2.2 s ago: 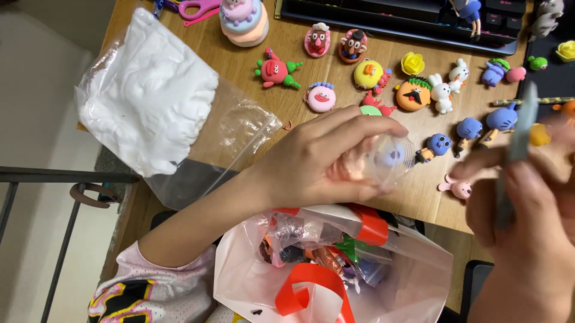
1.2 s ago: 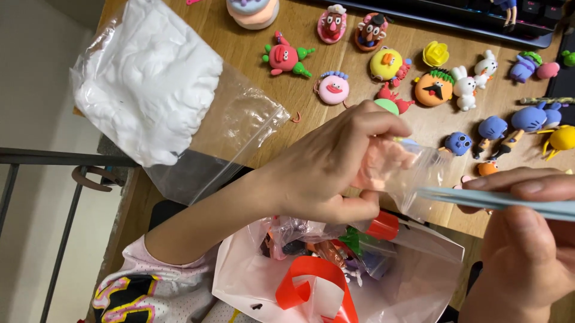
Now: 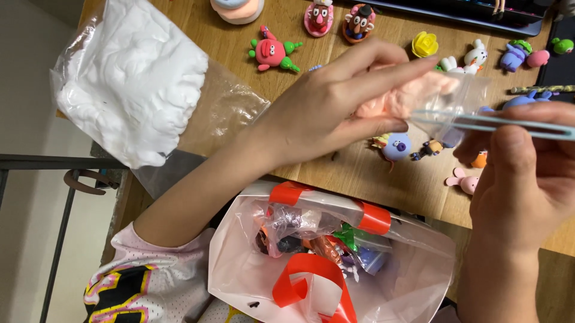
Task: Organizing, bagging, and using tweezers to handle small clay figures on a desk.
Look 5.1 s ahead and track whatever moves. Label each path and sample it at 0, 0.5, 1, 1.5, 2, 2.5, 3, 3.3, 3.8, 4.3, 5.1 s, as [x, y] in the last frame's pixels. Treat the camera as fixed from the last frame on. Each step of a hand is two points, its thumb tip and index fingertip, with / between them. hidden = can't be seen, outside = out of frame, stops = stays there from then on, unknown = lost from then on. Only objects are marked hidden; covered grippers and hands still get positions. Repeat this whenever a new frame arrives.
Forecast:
small zip bag of peach clay: [418, 100] [422, 91] [420, 100] [415, 106] [389, 105] [390, 112] [191, 79] [138, 70] [139, 70] [130, 74] [130, 74]
light blue tweezers: [499, 125] [500, 111] [502, 128] [503, 131] [530, 127] [549, 139] [537, 139] [514, 134] [510, 141] [487, 134] [481, 154]
left hand: [399, 125]/[430, 59] [399, 117]/[434, 48] [402, 123]/[430, 58] [397, 128]/[426, 66] [377, 129]/[399, 61] [376, 134]/[394, 80] [195, 101]/[189, 55] [142, 91]/[120, 44] [147, 109]/[115, 39] [297, 172]/[341, 128] [303, 163]/[353, 135]
right hand: [510, 128]/[515, 121] [509, 108]/[510, 106] [524, 133]/[523, 123] [520, 135]/[517, 127] [555, 134]/[547, 124] outside/[566, 148] outside/[538, 170] [561, 156]/[513, 163] [571, 195]/[543, 165] [542, 181]/[510, 160] [533, 184]/[488, 169]

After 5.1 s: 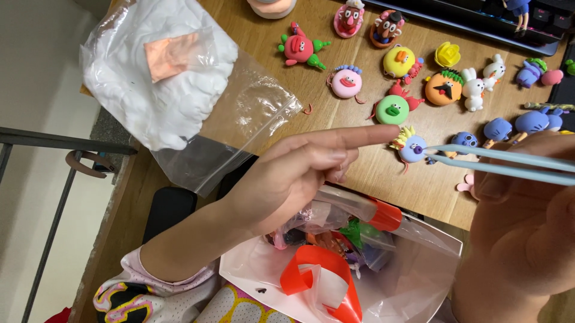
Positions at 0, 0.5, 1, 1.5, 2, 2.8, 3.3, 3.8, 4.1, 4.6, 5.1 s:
light blue tweezers: [510, 163] [485, 153] [478, 153] [487, 152] [495, 157] [460, 163] [472, 154] [480, 159] [480, 163] [469, 195] [465, 203]
left hand: [342, 158]/[389, 136] [332, 155]/[383, 140] [339, 161]/[388, 143] [335, 162]/[384, 142] [162, 112]/[168, 84] [363, 185]/[386, 173] [342, 191]/[350, 185] [356, 154]/[359, 128] [348, 148]/[344, 140] [358, 154]/[364, 149] [361, 160]/[373, 152]
right hand: [565, 194]/[513, 178] [504, 163]/[509, 141] [492, 159]/[496, 139] [511, 160]/[511, 141] [511, 166]/[514, 147] [462, 166]/[455, 155] [476, 155]/[468, 150] [488, 163]/[482, 150] [492, 168]/[489, 153] [475, 207]/[495, 193] [462, 212]/[486, 201]

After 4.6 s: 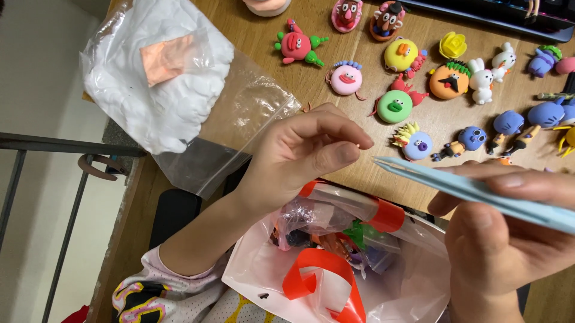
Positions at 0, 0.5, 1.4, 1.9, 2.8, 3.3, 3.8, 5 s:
light blue tweezers: [476, 191] [471, 199] [471, 192] [480, 190] [526, 184] [534, 193] [515, 217] [499, 213]
tiny gray clay leg piece: [355, 155] [355, 155] [355, 155] [355, 155] hidden hidden [418, 173] [413, 164]
left hand: [356, 151]/[363, 146] [360, 157]/[372, 149] [362, 162]/[375, 152] [354, 153]/[361, 146] [349, 142]/[356, 149] [370, 148]/[368, 151] [408, 184]/[416, 162] [401, 166]/[417, 155]
right hand: [482, 203]/[503, 189] [468, 209]/[494, 197] [482, 206]/[491, 192] [507, 208]/[512, 188] [569, 210]/[555, 192] [568, 217]/[566, 198] [546, 240]/[548, 220] [490, 215]/[522, 210]

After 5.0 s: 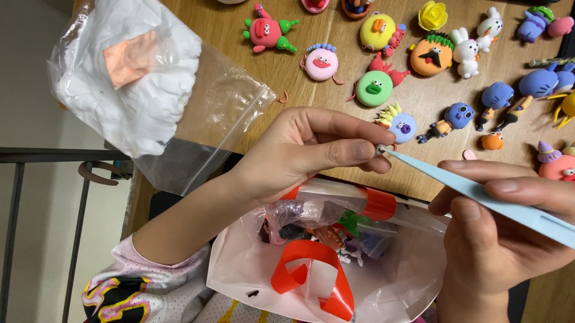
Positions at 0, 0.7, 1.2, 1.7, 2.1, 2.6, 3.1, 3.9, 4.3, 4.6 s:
light blue tweezers: [481, 195] [479, 194] [478, 192] [476, 189] [475, 187] [477, 189] [533, 87] [477, 61] [459, 74] [540, 25]
gray clay cat figure with big eyes: [327, 131] [327, 131] [327, 131] [327, 131] [327, 131] [327, 131] [327, 131] [327, 131] [318, 127] outside
tiny gray clay leg piece: [380, 149] [380, 150] [382, 151] [382, 151] [382, 151] [386, 149] [384, 83] [441, 15] outside outside
left hand: [368, 152]/[387, 139] [369, 156]/[387, 141] [369, 155]/[390, 144] [370, 154]/[391, 143] [372, 154]/[391, 142] [373, 153]/[394, 142] [373, 87]/[387, 63] [379, 62]/[379, 30] [318, 145]/[324, 112] [374, 33]/outside
right hand: [471, 198]/[505, 190] [476, 207]/[509, 196] [478, 205]/[508, 194] [479, 203]/[506, 192] [478, 199]/[506, 190] [478, 201]/[504, 194] outside/[558, 62] outside outside outside

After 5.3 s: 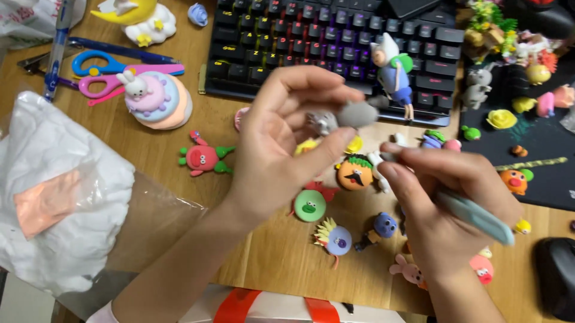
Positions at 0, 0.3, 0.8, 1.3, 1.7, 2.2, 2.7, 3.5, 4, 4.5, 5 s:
light blue tweezers: [469, 214] [465, 209] [469, 192] [464, 195] [470, 198] [471, 202] [469, 196] [464, 195] [456, 149] [431, 143] [439, 142]
gray clay cat figure with big eyes: [346, 118] [334, 123] [335, 128] [339, 133] [342, 127] [350, 133] [348, 137] [351, 144] [344, 138] [376, 138] [403, 123]
left hand: [352, 132]/[334, 86] [346, 140]/[328, 97] [347, 147]/[324, 102] [351, 153]/[329, 109] [344, 142]/[329, 103] [349, 147]/[338, 109] [355, 154]/[341, 119] [355, 159]/[340, 124] [344, 157]/[333, 102] [357, 170]/[346, 97] [379, 157]/[367, 140]
right hand: [387, 153]/[409, 155] [391, 154]/[402, 148] [390, 156]/[424, 144] [390, 151]/[411, 148] [396, 155]/[413, 151] [398, 152]/[412, 144] [396, 147]/[409, 142] [396, 159]/[421, 150] [403, 153]/[386, 140] [393, 158]/[368, 135] [405, 148]/[375, 141]

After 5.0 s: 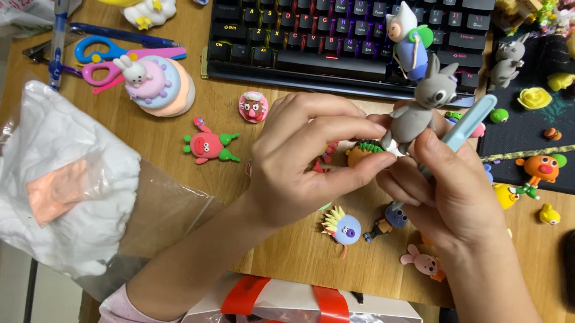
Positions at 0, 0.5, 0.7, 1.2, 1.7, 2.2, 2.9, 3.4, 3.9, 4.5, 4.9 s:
light blue tweezers: [464, 128] [467, 132] [467, 133] [464, 135] [458, 134] [457, 139] [439, 145] [443, 140] [496, 125] [473, 149] [426, 195]
gray clay cat figure with big eyes: [420, 108] [422, 109] [422, 110] [419, 113] [399, 124] [373, 124] [363, 112] [362, 112] [361, 110] [355, 105] [363, 125]
left hand: [391, 147]/[378, 128] [386, 143]/[383, 131] [389, 149]/[381, 133] [387, 155]/[377, 138] [370, 154]/[361, 101] [367, 134]/[370, 120] [359, 125]/[360, 110] [357, 125]/[358, 102] [355, 127]/[361, 103] [353, 123]/[359, 102] [361, 140]/[363, 118]
right hand: [422, 135]/[388, 128] [419, 136]/[390, 115] [419, 138]/[389, 113] [416, 138]/[373, 124] [411, 149]/[390, 126] [408, 146]/[395, 124] [375, 149]/[375, 143] [382, 149]/[378, 143] [431, 126]/[414, 101] [386, 154]/[426, 113] [368, 148]/[404, 148]

